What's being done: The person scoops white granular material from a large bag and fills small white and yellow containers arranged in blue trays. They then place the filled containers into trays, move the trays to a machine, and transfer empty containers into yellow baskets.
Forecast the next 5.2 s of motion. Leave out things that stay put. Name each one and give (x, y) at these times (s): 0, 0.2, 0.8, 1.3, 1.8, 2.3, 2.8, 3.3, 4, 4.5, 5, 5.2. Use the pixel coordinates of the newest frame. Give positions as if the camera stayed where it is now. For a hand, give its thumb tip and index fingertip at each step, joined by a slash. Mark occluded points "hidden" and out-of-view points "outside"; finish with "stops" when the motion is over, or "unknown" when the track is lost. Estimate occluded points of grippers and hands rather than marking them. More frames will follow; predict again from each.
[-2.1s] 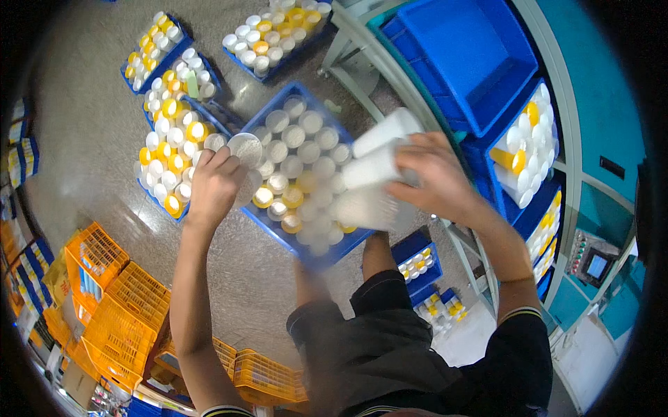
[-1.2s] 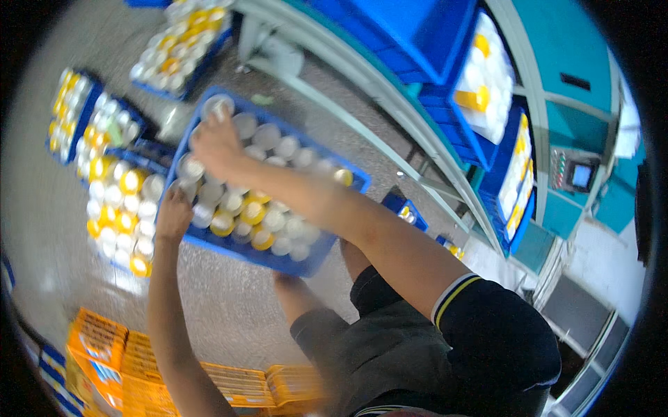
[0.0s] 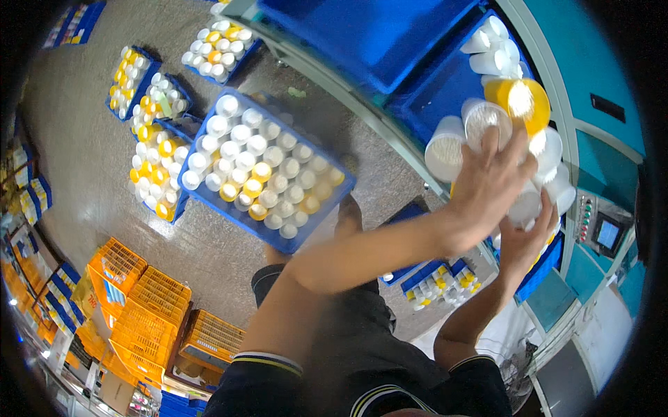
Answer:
bunch of filled white and yellow cups: (503, 146) (407, 207) (242, 178) (246, 185) (241, 184) (241, 184) (241, 184) (241, 184) (241, 184) hidden hidden hidden
bunch of filled white cups: (487, 44) (487, 44) (487, 44) (487, 44) (487, 44) (487, 67) (256, 147) (248, 130) (244, 133) hidden hidden hidden
bunch of filled white cups: (518, 87) (518, 87) hidden hidden (507, 84) (507, 105) (341, 220) (295, 160) (283, 159) hidden hidden hidden
blue plastic tray: (365, 26) (365, 26) (365, 26) (365, 26) (365, 26) (365, 26) (365, 26) (365, 26) (365, 26) outside outside (328, 33)
blue plastic tray: (451, 94) (451, 94) (451, 94) (451, 94) (451, 94) (451, 94) (451, 94) (451, 94) (451, 94) (476, 98) (426, 185) (380, 292)
left hand: (504, 175)/(521, 152) (400, 244)/(414, 218) (220, 182)/(235, 165) (216, 194)/(233, 171) (470, 78)/(493, 65) (490, 56)/(487, 56) (253, 153)/(263, 144) (249, 138)/(257, 127) (237, 143)/(237, 128) (299, 28)/(305, 38) (287, 12)/(289, 27) (251, 60)/(258, 55)
right hand: (505, 215)/(539, 187) (417, 270)/(450, 240) (254, 211)/(267, 188) (276, 212)/(285, 187) (514, 88)/(522, 79) (515, 112)/(521, 103) (352, 232)/(358, 219) (285, 165)/(293, 157) (391, 179)/(396, 171) (434, 150)/(431, 150) (359, 262)/(360, 251) (306, 331)/(313, 322)

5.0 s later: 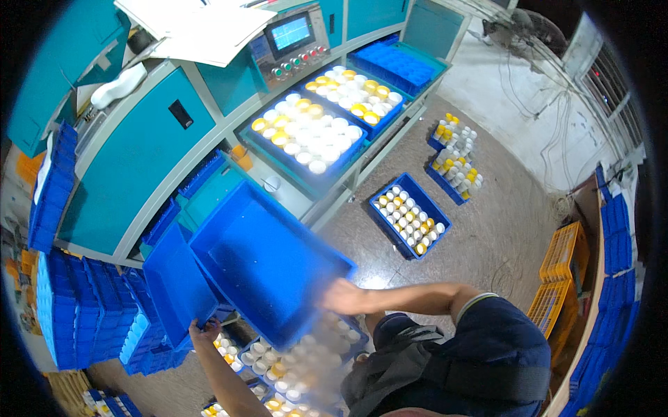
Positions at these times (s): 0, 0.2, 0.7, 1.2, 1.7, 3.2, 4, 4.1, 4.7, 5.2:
blue plastic tray: (179, 284) (196, 299) (276, 315) (498, 326) (443, 300) (372, 349) (370, 355) (371, 356) (376, 342) (376, 334)
blue plastic tray: (269, 263) (342, 296) (511, 348) (526, 363) (535, 311) (354, 271) (345, 274) (345, 276) (352, 265) (358, 257)
left hand: (192, 317)/(202, 317) (213, 341)/(214, 337) (296, 403)/(280, 392) (486, 350)/(501, 328) (445, 316)/(427, 311) (422, 314)/(397, 340) (415, 323)/(389, 344) (415, 325)/(388, 346) (416, 314)/(390, 341) (425, 305)/(394, 339)
right hand: (332, 305)/(324, 303) (397, 351)/(382, 345) (520, 350)/(513, 345) (530, 370)/(524, 366) (519, 349)/(523, 345) (293, 66)/(286, 54) (305, 21)/(302, 16) (305, 6)/(303, 0) (296, 8)/outside (295, 9)/outside

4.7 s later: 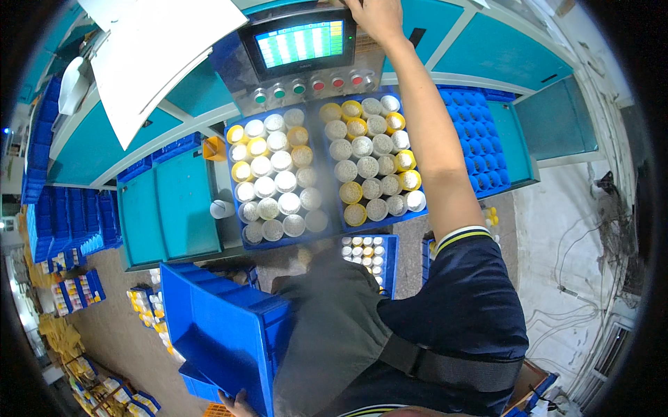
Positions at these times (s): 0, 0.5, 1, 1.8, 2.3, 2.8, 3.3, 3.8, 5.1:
blue plastic tray: (200, 383) (200, 382) (200, 382) (198, 377) (191, 371) (192, 372) (194, 375) (198, 377) (192, 365)
blue plastic tray: (224, 332) (230, 333) (233, 334) (231, 328) (229, 324) (230, 326) (232, 329) (234, 331) (235, 318)
left hand: (235, 389)/(216, 383) (241, 392)/(216, 386) (242, 393)/(221, 386) (240, 387)/(220, 380) (232, 383)/(209, 375) (235, 386)/(212, 378) (236, 388)/(214, 381) (239, 389)/(216, 382) (234, 382)/(210, 370)
right hand: outside outside outside (349, 39)/(349, 27) (353, 67)/(345, 54) (350, 66)/(342, 52) (354, 24)/(353, 11) outside outside

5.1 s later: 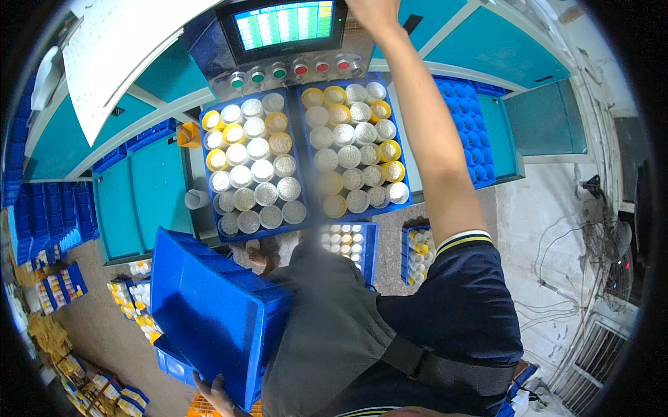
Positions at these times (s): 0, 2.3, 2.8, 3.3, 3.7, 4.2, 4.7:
blue plastic tray: (174, 363) hidden hidden (181, 374) (177, 365) (178, 368) (201, 388)
blue plastic tray: (214, 313) hidden hidden (213, 323) (214, 314) (215, 320) (209, 359)
right hand: outside outside outside outside (335, 15)/outside (333, 13)/outside (228, 364)/(220, 347)

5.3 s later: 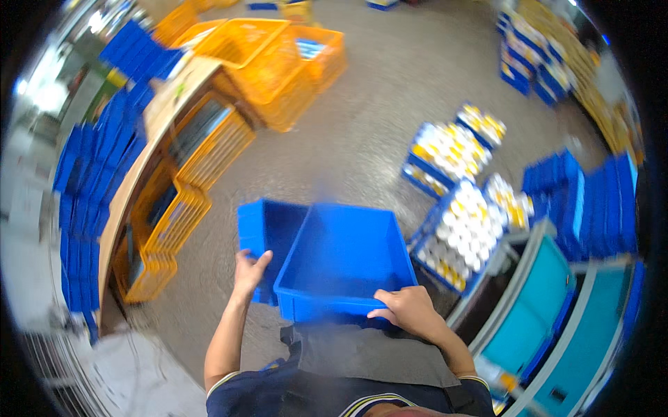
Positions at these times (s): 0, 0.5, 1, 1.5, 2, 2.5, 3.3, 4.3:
blue plastic tray: (269, 245) (245, 263) (216, 85) (186, 103) (160, 99) stops
blue plastic tray: (344, 263) (333, 142) (261, 43) (221, 55) (193, 65) stops
clear plastic cup: hidden hidden hidden hidden hidden hidden (195, 51) (211, 63)
left hand: (267, 254)/(248, 251) (227, 292)/(234, 298) (199, 114)/(206, 118) (184, 119)/(189, 125) (176, 97)/(165, 105) (181, 63)/(173, 72) (170, 68)/(182, 66) (163, 66)/(184, 68)
right hand: (370, 317)/(384, 304) (365, 147)/(371, 146) (286, 48)/(287, 45) (245, 56)/(243, 55) (187, 62)/(183, 62) (174, 64)/(179, 63) (182, 58)/(183, 68) (208, 70)/(204, 69)

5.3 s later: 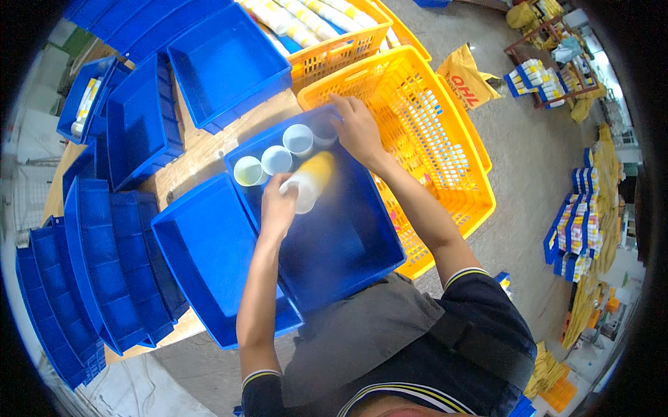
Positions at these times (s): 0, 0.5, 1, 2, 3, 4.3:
stack of white and yellow cups: (308, 182) (276, 233) (278, 226) hidden hidden hidden
yellow plastic cup: hidden (335, 186) (312, 168) (312, 168) (312, 168) hidden
large empty yellow basket: (409, 146) (409, 146) (409, 146) (388, 169) (466, 245) (558, 189)
left hand: (294, 185)/(294, 179) (254, 242)/(250, 222) (264, 217)/(268, 203) (369, 278)/(359, 266) (433, 259)/(419, 246) (541, 175)/(533, 167)
right hand: (335, 120)/(334, 97) (328, 204)/(331, 162) (363, 193)/(370, 165) (456, 237)/(463, 239) (518, 308)/(515, 314) (578, 249)/(576, 256)

